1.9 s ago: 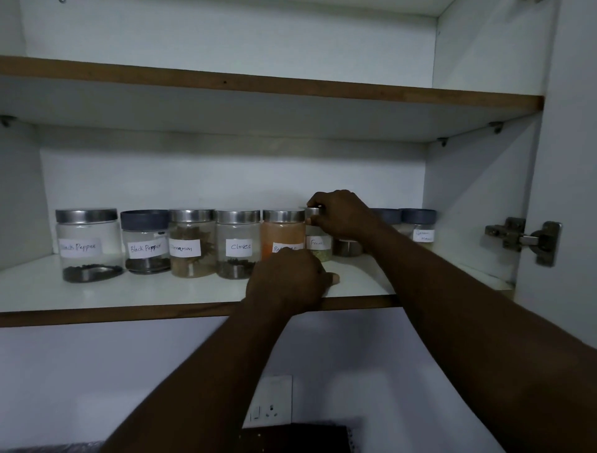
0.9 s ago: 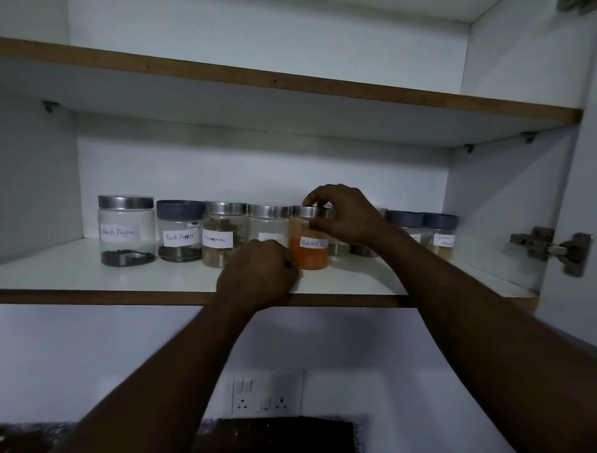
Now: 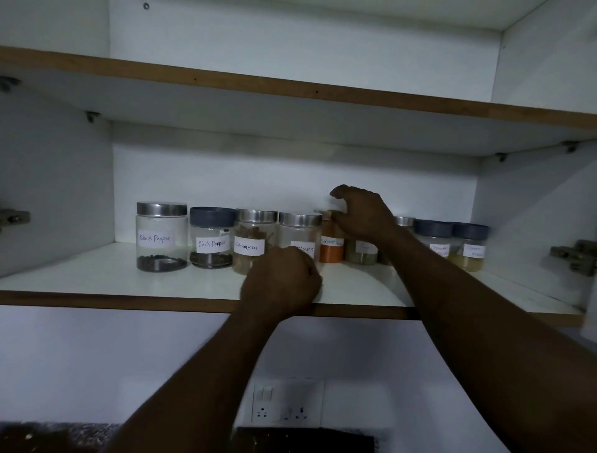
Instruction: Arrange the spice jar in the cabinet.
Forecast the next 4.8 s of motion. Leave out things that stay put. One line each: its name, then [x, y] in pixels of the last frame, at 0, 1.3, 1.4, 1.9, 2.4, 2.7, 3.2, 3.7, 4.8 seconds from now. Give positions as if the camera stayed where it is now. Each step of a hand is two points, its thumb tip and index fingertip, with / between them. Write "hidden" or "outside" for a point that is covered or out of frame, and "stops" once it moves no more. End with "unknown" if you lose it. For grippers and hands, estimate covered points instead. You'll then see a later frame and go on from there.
steel-lidded black pepper jar: [161, 236] [161, 236] [161, 236] [161, 236] [161, 236] [161, 236] [161, 236] [161, 236] [151, 229]
left hand: [317, 268]/[313, 276] [270, 267]/[269, 269] [269, 267]/[268, 270] [268, 266]/[266, 274] [229, 264]/[225, 268] [229, 262]/[222, 269] [209, 259]/[200, 262] [194, 257]/[188, 263] [143, 257]/[137, 261]
right hand: [333, 213]/[334, 192] [294, 225]/[293, 208] [294, 222]/[292, 207] [290, 207]/[292, 186] [253, 224]/[250, 205] [254, 227]/[251, 208] [254, 210]/[252, 185] [208, 223]/[215, 210] [148, 223]/[157, 202]

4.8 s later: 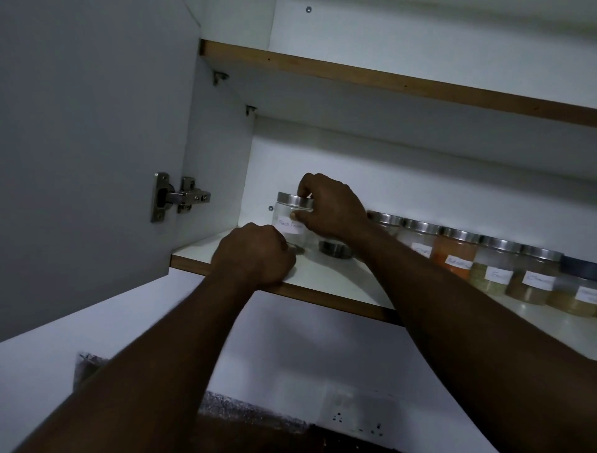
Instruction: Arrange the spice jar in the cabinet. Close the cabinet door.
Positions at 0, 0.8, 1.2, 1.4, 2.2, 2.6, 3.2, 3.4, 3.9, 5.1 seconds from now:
steel-lidded black pepper jar: [291, 222] [305, 222] [307, 222] [307, 222] [307, 222] [307, 222] [307, 222] [307, 222] [307, 222] hidden
wood-grain cabinet door with white inside: [89, 121] [89, 121] [89, 121] [89, 121] [89, 121] [89, 121] outside outside outside [364, 38]
left hand: [292, 249]/[280, 251] [285, 251]/[270, 258] [278, 251]/[273, 254] [275, 255]/[269, 265] [218, 396]/[214, 351] unknown
right hand: [294, 216]/[304, 198] [299, 218]/[309, 188] [301, 255]/[300, 247] [314, 265]/[319, 273] [248, 445]/[263, 360] unknown

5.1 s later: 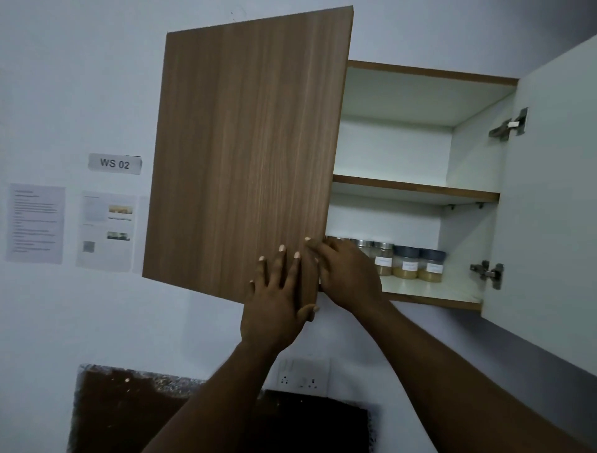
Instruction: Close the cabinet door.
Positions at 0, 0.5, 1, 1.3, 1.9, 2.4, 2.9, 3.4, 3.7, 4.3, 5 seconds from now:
wood-grain cabinet door with white inside: [247, 154] [245, 163] [235, 175] stops
wood-grain cabinet door with white inside: [550, 205] [550, 205] [550, 205] [550, 205] [550, 205] [550, 205] outside [587, 199] [499, 202] [424, 180] [430, 190]
left hand: [318, 301]/[292, 252] [303, 304]/[303, 260] [304, 309]/[302, 264] [304, 304]/[303, 259] [474, 322]/[495, 271] outside outside outside [505, 324]/[472, 266] [360, 285]/[342, 245] [332, 293]/[332, 253]
right hand: [317, 257]/[310, 238] [315, 284]/[318, 253] [319, 300]/[317, 266] [331, 297]/[329, 266] [530, 329]/[523, 298] outside outside outside [448, 386]/[482, 370] [330, 318]/[370, 291] [328, 301]/[350, 274]

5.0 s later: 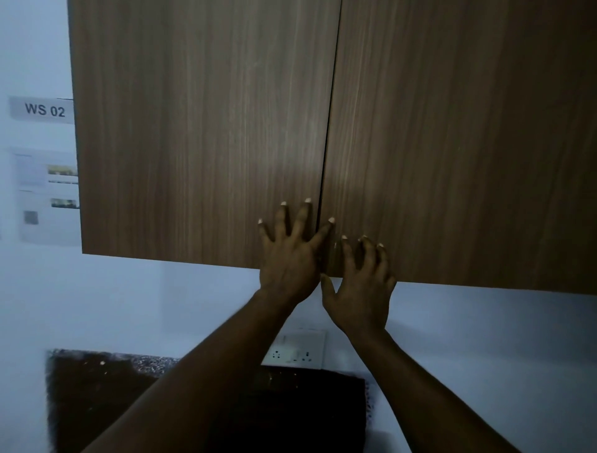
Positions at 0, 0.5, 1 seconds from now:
wood-grain cabinet door with white inside: [457, 126] [444, 141] [444, 141]
left hand: [326, 266]/[327, 215] [322, 265]/[328, 216] [314, 275]/[324, 231]
right hand: [322, 275]/[349, 241] [326, 273]/[348, 240] [336, 284]/[349, 245]

